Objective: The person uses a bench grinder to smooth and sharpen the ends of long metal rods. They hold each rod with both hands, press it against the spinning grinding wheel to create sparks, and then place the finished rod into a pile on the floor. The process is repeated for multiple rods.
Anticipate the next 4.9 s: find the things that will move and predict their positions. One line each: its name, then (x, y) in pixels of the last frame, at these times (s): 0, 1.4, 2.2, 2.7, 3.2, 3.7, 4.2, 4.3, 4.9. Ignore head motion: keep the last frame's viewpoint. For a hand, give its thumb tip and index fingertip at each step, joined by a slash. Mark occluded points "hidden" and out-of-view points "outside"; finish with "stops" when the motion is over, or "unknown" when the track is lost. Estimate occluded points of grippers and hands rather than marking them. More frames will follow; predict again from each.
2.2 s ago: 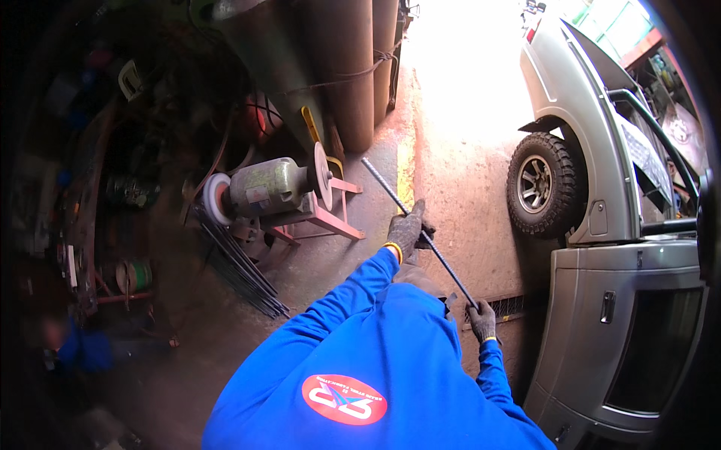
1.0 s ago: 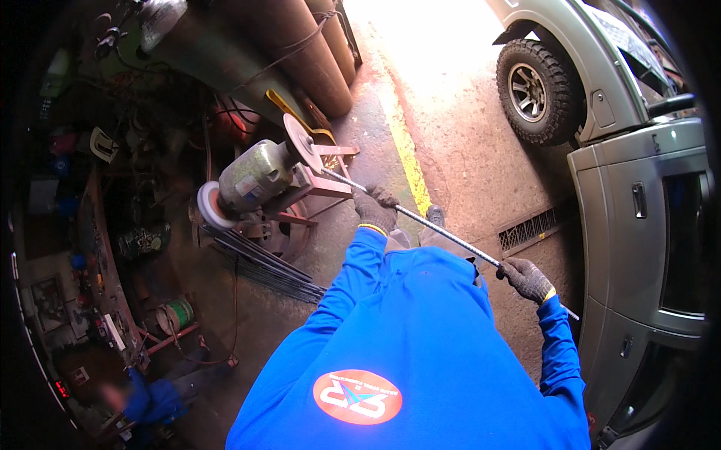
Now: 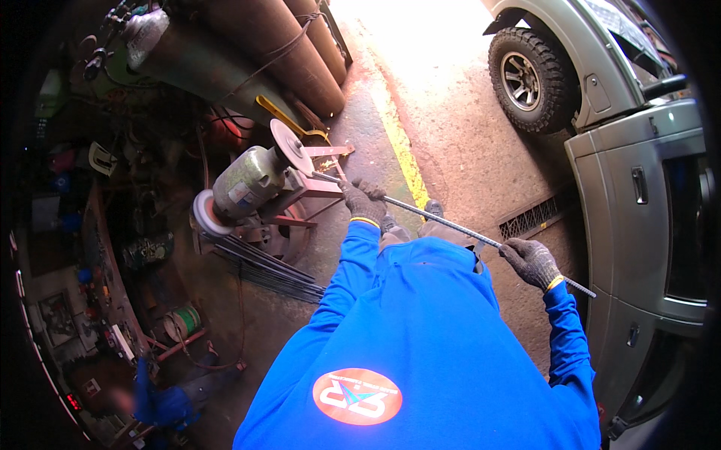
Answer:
long ribbed steel rod: (439, 220) (444, 214) (443, 217) (446, 213) (450, 209) (450, 206) (453, 205) (452, 203) (447, 208)
right hand: (504, 251)/(507, 251) (508, 245)/(515, 236) (505, 257)/(514, 262) (510, 237)/(515, 242) (510, 236)/(523, 231) (515, 233)/(522, 221) (522, 228)/(531, 221) (520, 230)/(526, 221) (508, 232)/(518, 236)

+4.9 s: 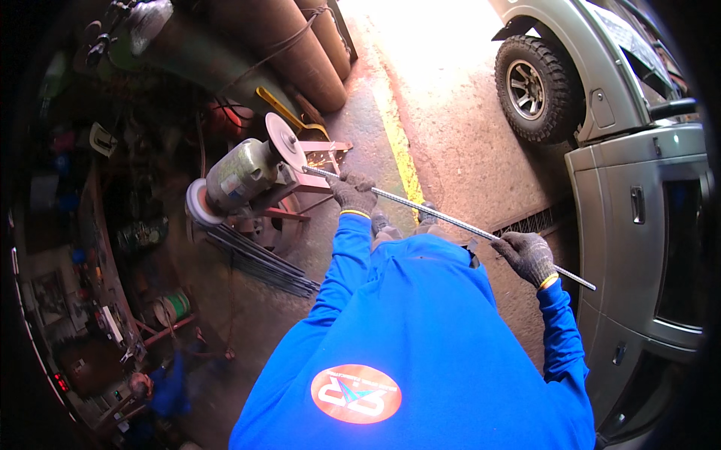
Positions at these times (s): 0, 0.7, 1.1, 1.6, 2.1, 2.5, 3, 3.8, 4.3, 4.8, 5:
long ribbed steel rod: (436, 214) (433, 210) (439, 199) (474, 177) (430, 146) (412, 135) (411, 136) (412, 128) (393, 136) (368, 169) (353, 217)
left hand: (326, 172)/(344, 181) (334, 167)/(348, 173) (353, 169)/(381, 175) (458, 147)/(475, 159) (363, 146)/(373, 154) (355, 149)/(356, 154) (352, 149)/(354, 155) (345, 147)/(348, 151) (349, 110)/(361, 113) (355, 192)/(327, 177) (318, 257)/(316, 245)
right hand: (496, 244)/(506, 248) (497, 240)/(504, 253) (516, 242)/(521, 237) (504, 218)/(508, 215) (489, 141)/(499, 136) (467, 120)/(482, 116) (466, 119)/(481, 114) (469, 110)/(483, 105) (437, 144)/(441, 146) (401, 164)/(409, 162) (395, 191)/(401, 184)

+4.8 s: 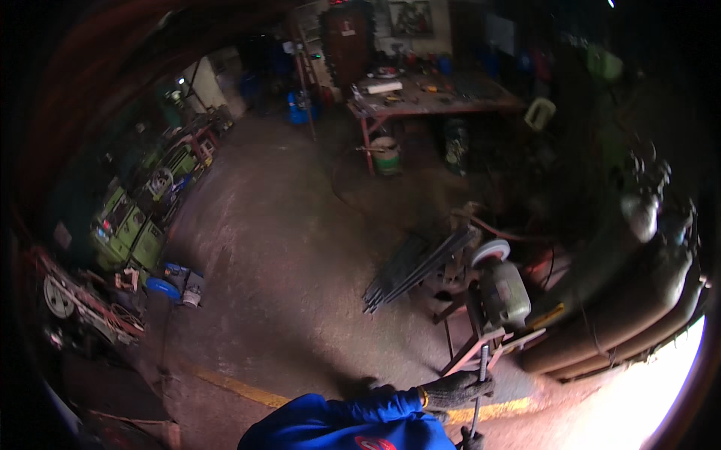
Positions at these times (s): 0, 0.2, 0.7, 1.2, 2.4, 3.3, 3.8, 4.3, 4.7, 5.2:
long ribbed steel rod: (478, 403) (443, 385) (282, 335) (259, 341) (393, 267) (393, 284) (408, 252) (422, 199) (419, 191) (421, 192)
left hand: (474, 401)/(492, 384) (435, 366)/(442, 364) (220, 299)/(230, 302) (173, 384)/(170, 373) (291, 337)/(294, 338) (283, 311)/(285, 314) (255, 230)/(260, 237) (285, 222)/(288, 230) (290, 204)/(292, 216) (293, 190)/(295, 198)
right hand: (467, 423)/(466, 428) (447, 416)/(450, 420) (371, 366)/(384, 365) (310, 319)/(319, 314) (408, 263)/(412, 265) (393, 289)/(402, 292) (411, 255)/(415, 257) (420, 203)/(424, 207) (417, 194)/(420, 198) (419, 195)/(423, 199)

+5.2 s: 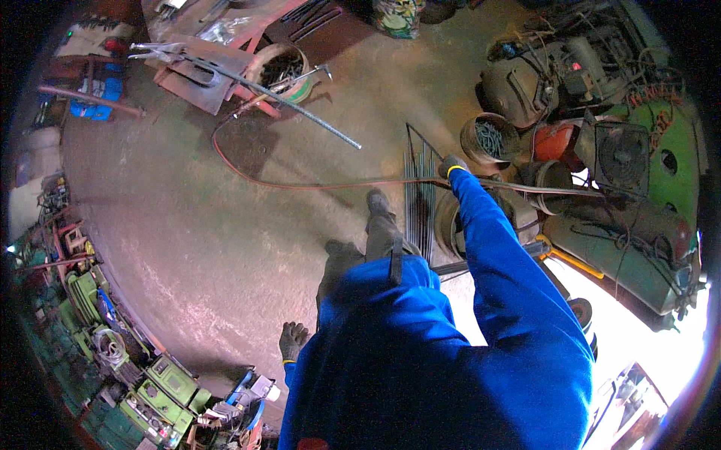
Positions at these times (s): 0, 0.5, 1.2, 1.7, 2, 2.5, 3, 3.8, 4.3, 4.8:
long ribbed steel rod: (436, 153) (441, 151) (438, 153) (439, 167) (442, 182) (442, 206) (440, 278) (448, 252) (442, 241) hidden
left hand: (284, 324)/(294, 323) (289, 317)/(299, 317) (288, 315)/(297, 316) (296, 319)/(304, 316) (303, 311)/(308, 306) (286, 291)/(289, 287) (286, 281)/(292, 284) (296, 347)/(301, 349) (302, 361)/(306, 361) (301, 358)/(306, 356)
right hand: (442, 167)/(445, 165) (449, 167)/(450, 164) (445, 178)/(447, 175) (449, 192)/(451, 187) (450, 208)/(453, 205) (443, 225)/(447, 227) (437, 318)/(437, 321) (447, 269)/(451, 264) (439, 273)/(447, 265) (446, 284)/(446, 284)

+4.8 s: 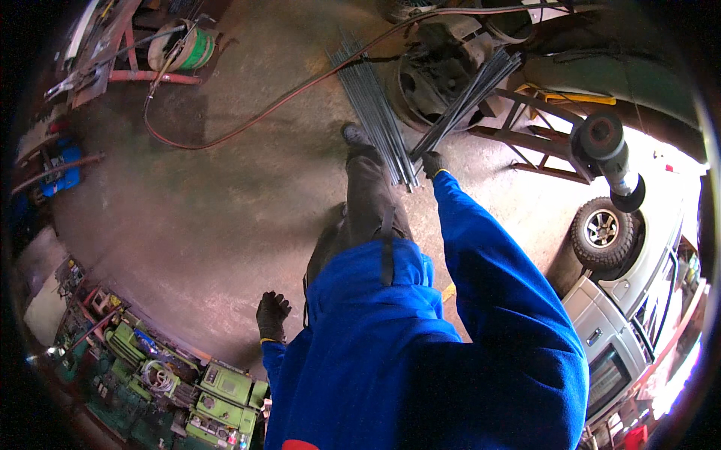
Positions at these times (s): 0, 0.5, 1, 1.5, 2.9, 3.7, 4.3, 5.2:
long ribbed steel rod: hidden hidden hidden (426, 107) (441, 252) (562, 347) (566, 308) (602, 234)
left hand: (264, 295)/(274, 292) (314, 309)/(319, 307) (320, 261)/(328, 263) (400, 210)/(406, 210) (449, 270)/(447, 259) (571, 349)/(563, 347) (584, 327)/(578, 325) (598, 203)/(601, 217)
right hand: (418, 155)/(420, 157) (424, 217)/(424, 216) (445, 149)/(449, 151) (425, 94)/(427, 94) (436, 248)/(435, 237) (548, 354)/(561, 348) (528, 328)/(525, 326) (602, 257)/(600, 260)

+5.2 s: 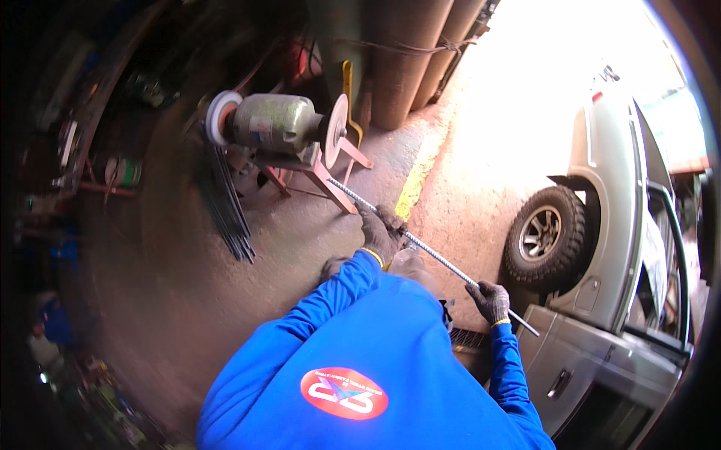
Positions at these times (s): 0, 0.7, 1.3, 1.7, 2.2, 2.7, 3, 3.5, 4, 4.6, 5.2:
long ribbed steel rod: (426, 247) (437, 221) (438, 224) (437, 223) (444, 225) (445, 224) (447, 222) (448, 218) (447, 207) (442, 203) (424, 259)
left hand: (355, 200)/(381, 218) (350, 187)/(378, 199) (349, 186)/(377, 199) (349, 185)/(378, 199) (349, 184)/(379, 198) (349, 185)/(377, 199) (351, 183)/(378, 199) (353, 180)/(380, 195) (382, 155)/(411, 168) (411, 149)/(427, 171) (381, 181)/(394, 201)
right hand: (467, 287)/(477, 293) (481, 247)/(491, 249) (479, 251)/(488, 253) (480, 253)/(487, 251) (478, 249)/(487, 250) (481, 245)/(489, 248) (483, 243)/(491, 245) (484, 241)/(491, 241) (486, 250)/(485, 253) (494, 265)/(485, 281) (483, 339)/(465, 345)

